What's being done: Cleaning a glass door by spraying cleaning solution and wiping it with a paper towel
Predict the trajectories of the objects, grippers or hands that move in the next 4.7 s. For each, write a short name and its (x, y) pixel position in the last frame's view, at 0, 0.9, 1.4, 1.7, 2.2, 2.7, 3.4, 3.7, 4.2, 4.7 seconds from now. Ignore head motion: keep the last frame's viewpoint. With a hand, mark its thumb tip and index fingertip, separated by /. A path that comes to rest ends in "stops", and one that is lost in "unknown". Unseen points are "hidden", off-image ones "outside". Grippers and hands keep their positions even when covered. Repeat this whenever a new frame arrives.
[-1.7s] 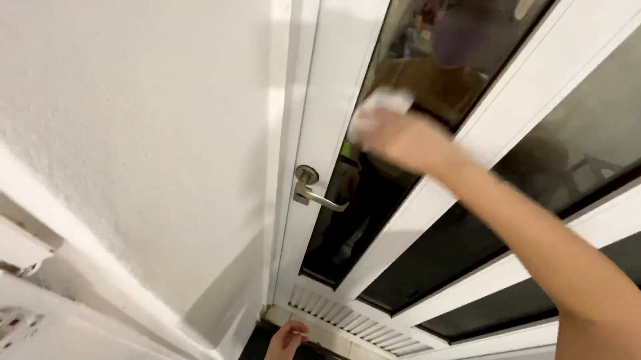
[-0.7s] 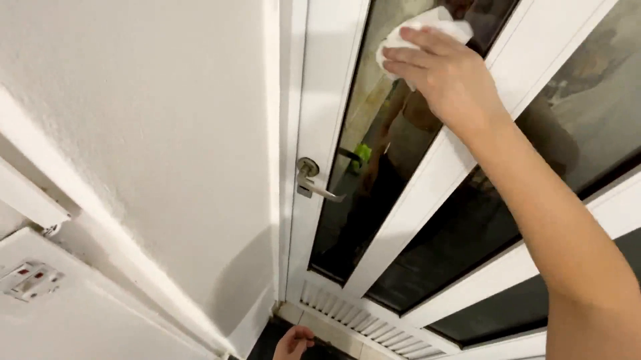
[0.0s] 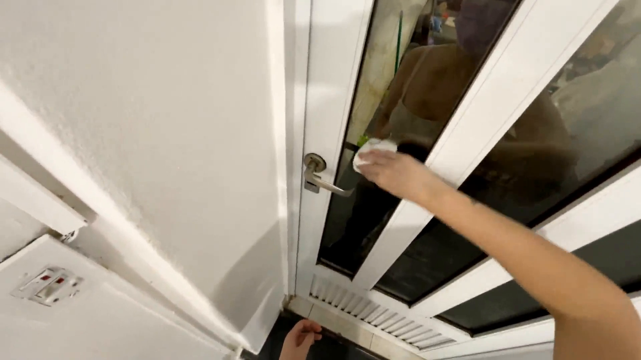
white paper towel: (374, 153) (373, 157) (374, 164) (385, 207) (375, 236) (418, 80) (459, 10) (408, 129) (434, 23) (401, 131)
left hand: (312, 328)/(319, 328) (314, 330)/(322, 331) (315, 330)/(322, 331) (320, 297)/(328, 296) (370, 239)/(368, 224) (407, 113)/(408, 108) (438, 39)/(474, 27) (405, 143)/(425, 132) (425, 41)/(441, 27) (403, 139)/(420, 126)
right hand: (387, 170)/(361, 166) (375, 176)/(357, 171) (379, 187)/(359, 177) (392, 212)/(389, 191) (378, 241)/(386, 221) (388, 262)/(384, 254) (398, 209)/(408, 193) (385, 203)/(394, 184) (390, 208)/(399, 190) (391, 207)/(401, 191)

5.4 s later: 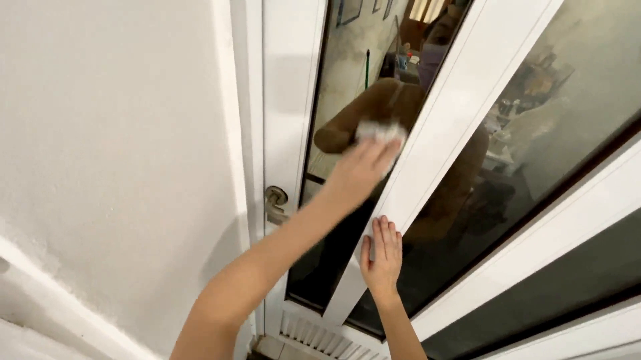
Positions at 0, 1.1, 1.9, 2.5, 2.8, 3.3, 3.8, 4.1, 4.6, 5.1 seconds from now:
white paper towel: (382, 139) (350, 170) (360, 193) (361, 178) outside (370, 56) (345, 100) (385, 25) (372, 51) (346, 108)
left hand: (384, 151)/(401, 139) (353, 174)/(363, 166) (329, 224)/(318, 207) (326, 232)/(308, 227) (323, 231)/(309, 228) (320, 226)/(307, 226) (320, 230)/(303, 229) (319, 231)/(302, 232) (319, 233)/(302, 236) (317, 229)/(304, 232)
right hand: (365, 237)/(374, 221) (365, 239)/(375, 222) (356, 212)/(345, 201) (366, 188)/(351, 174) (431, 14)/outside (352, 69)/(356, 85) (346, 108)/(342, 97) (355, 32)/(356, 69) (364, 59)/(364, 61) (353, 105)/(342, 111)

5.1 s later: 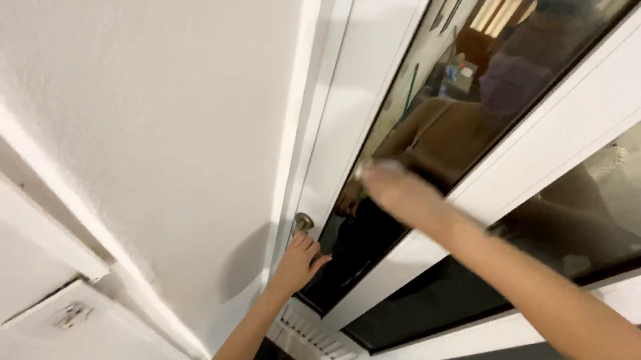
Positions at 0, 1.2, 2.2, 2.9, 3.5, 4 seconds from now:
white paper towel: (373, 171) (427, 91) (385, 151) outside (456, 76) (385, 175)
right hand: (379, 171)/(369, 172) (411, 117)/(397, 108) (391, 182)/(375, 162) outside (428, 53)/(444, 67) (383, 176)/(384, 178)

